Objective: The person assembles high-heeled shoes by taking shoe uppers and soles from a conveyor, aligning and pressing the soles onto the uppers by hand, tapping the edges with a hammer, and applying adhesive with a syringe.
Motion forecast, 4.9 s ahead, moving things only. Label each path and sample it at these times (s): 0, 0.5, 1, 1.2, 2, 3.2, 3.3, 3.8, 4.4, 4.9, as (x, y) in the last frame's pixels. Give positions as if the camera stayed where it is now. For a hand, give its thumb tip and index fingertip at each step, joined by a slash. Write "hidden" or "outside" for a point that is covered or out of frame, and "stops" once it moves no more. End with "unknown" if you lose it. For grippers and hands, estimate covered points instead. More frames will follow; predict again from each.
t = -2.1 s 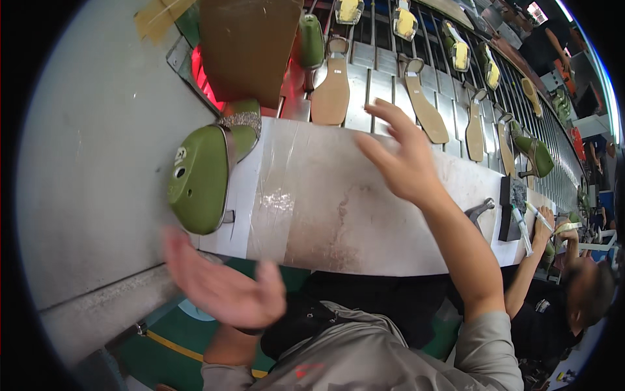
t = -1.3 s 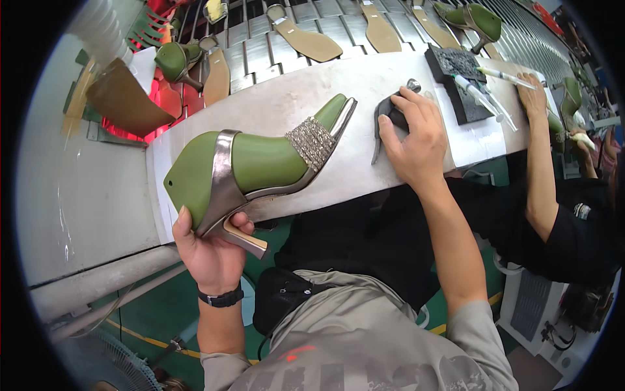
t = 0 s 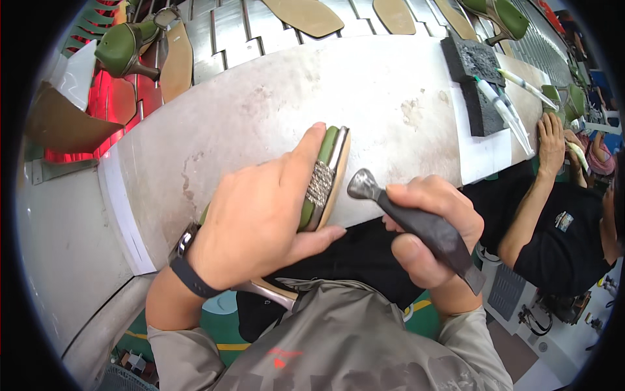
high-heeled sandal on green last: (293, 200) (282, 198) (286, 202) (288, 202) (276, 216) (240, 105) (258, 4) outside stops
shoemaker's hammer: (420, 225) (397, 195) (418, 171) (433, 187) (434, 180) (373, 142) stops
tan sole with metallic heel: (456, 20) (456, 20) (456, 20) (456, 20) (456, 20) (456, 20) (456, 20) (456, 20) outside outside
left hand: (324, 225)/(321, 120) (323, 244)/(321, 134) (328, 237)/(323, 126) (324, 235)/(319, 127) (323, 218)/(314, 124) (101, 123)/(155, 42) (165, 82)/(197, 59) (271, 130)/(270, 112) (272, 162)/(269, 145) (270, 177)/(265, 152)
right hand: (385, 242)/(391, 188) (372, 228)/(366, 182) (403, 183)/(391, 154) (429, 199)/(418, 158) (385, 159)/(377, 138) (432, 163)/(286, 92) (340, 3)/outside outside outside outside

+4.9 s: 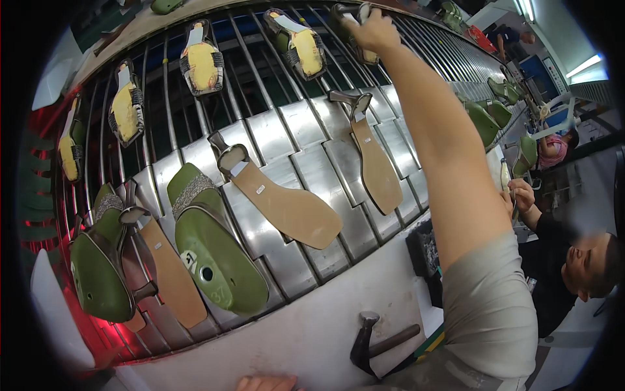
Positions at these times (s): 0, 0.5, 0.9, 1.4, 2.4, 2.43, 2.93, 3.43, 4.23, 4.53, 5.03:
sandal upper on green last: (298, 46) (298, 46) (314, 41) outside outside outside outside outside outside outside outside
tan sole with metallic heel: (353, 20) outside (291, 30) (371, 389) outside outside outside (268, 387) (329, 381) outside outside
left hand: (300, 388)/(292, 379) (295, 386)/(288, 378) (294, 386)/(287, 380) outside outside/(173, 386) outside/(174, 387) outside outside outside outside unknown
right hand: (348, 19)/(377, 6) (321, 3)/outside (284, 54)/(298, 23) outside/(319, 365) outside outside outside outside outside outside outside

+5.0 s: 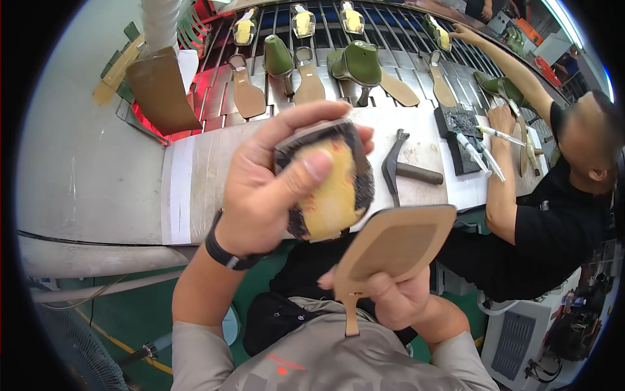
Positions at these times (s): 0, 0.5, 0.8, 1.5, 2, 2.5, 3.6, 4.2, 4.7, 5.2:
sandal upper on green last: (324, 181) (299, 199) (302, 205) (316, 201) (334, 177) (356, 158) (302, 209) (295, 158) (330, 171) (307, 156)
tan sole with metallic heel: (389, 259) (344, 239) (340, 237) (354, 226) (379, 188) (392, 167) (284, 244) (325, 164) (357, 154) (306, 164)
left hand: (326, 151)/(337, 99) (330, 243)/(352, 144) (346, 282)/(353, 152) (353, 226)/(364, 138) (324, 85)/(382, 86) (383, 152)/(389, 82) (256, 186)/(260, 173) (299, 69)/(323, 64) (340, 61)/(360, 60) (278, 75)/(312, 61)
right hand: (361, 273)/(345, 253) (345, 251)/(321, 246) (346, 256)/(322, 250) (365, 242)/(334, 239) (398, 161)/(363, 169) (410, 143)/(381, 154) (318, 265)/(327, 257) (353, 165)/(348, 173) (375, 151)/(360, 161) (322, 186)/(346, 191)

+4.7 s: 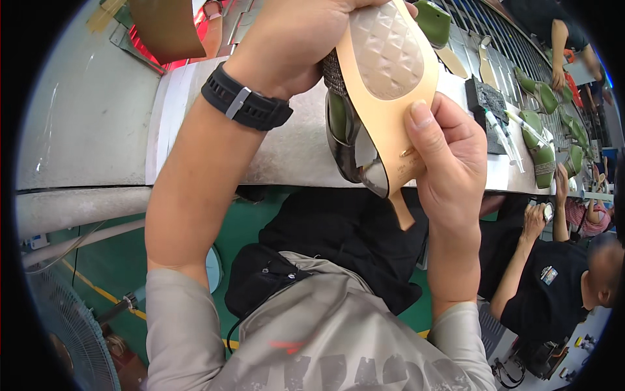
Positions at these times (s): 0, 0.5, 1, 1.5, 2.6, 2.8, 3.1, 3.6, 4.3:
sandal upper on green last: (350, 112) (324, 87) (379, 136) (331, 155) (315, 133) (318, 140) (325, 142) (331, 146) (336, 154)
tan sole with metallic heel: (389, 98) (322, 98) (380, 111) (347, 171) (331, 141) (332, 150) (353, 140) (362, 141) (366, 141)
left hand: outside outside (265, 76)/(314, 79) (325, 56)/(353, 90) (315, 59)/(349, 97) (329, 63)/(352, 93) (359, 53)/(361, 70) (370, 56)/(368, 75) (361, 55)/(368, 64)
right hand: (417, 99)/(391, 107) (338, 130)/(365, 141) (480, 120)/(461, 102) (401, 178)/(372, 127) (346, 160)/(315, 154) (349, 141)/(316, 140) (370, 74)/(356, 104) (346, 107)/(367, 118) (363, 140)/(385, 140)

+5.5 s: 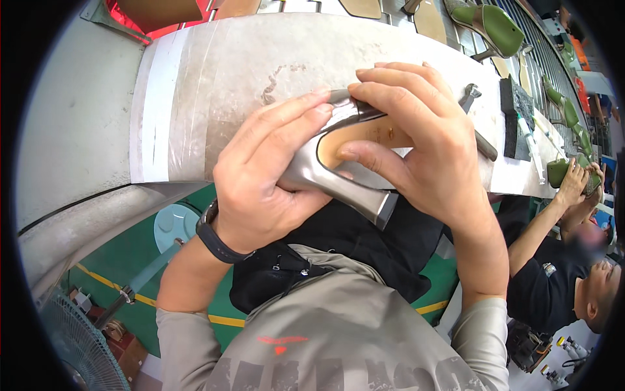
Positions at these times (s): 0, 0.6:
left hand: (342, 168)/(329, 101) (356, 167)/(340, 123)
right hand: (357, 147)/(364, 88) (366, 147)/(374, 99)

